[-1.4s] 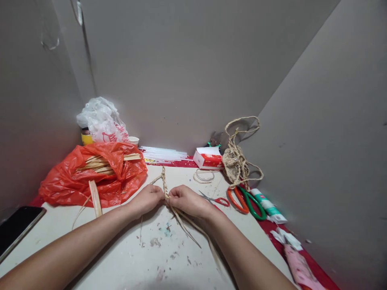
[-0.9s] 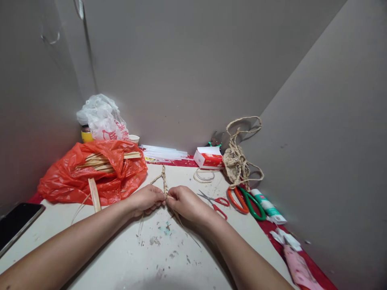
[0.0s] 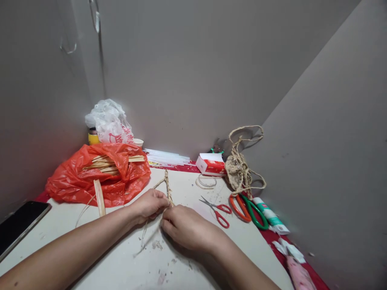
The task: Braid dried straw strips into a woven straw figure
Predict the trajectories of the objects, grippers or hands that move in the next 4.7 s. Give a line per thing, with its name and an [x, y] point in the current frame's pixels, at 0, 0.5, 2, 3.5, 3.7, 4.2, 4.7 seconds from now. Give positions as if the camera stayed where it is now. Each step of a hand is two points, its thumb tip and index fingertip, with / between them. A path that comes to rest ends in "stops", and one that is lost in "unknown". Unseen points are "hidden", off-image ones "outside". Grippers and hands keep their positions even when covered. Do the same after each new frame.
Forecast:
left hand: [171, 203]/[166, 205] [174, 198]/[167, 203] [166, 200]/[165, 206] [168, 206]/[166, 213] [168, 206]/[162, 210] stops
right hand: [169, 218]/[171, 227] [166, 194]/[169, 209] [166, 204]/[168, 209] [172, 212]/[169, 218] [167, 213]/[164, 221] [175, 197]/[175, 207] [167, 203]/[171, 216]

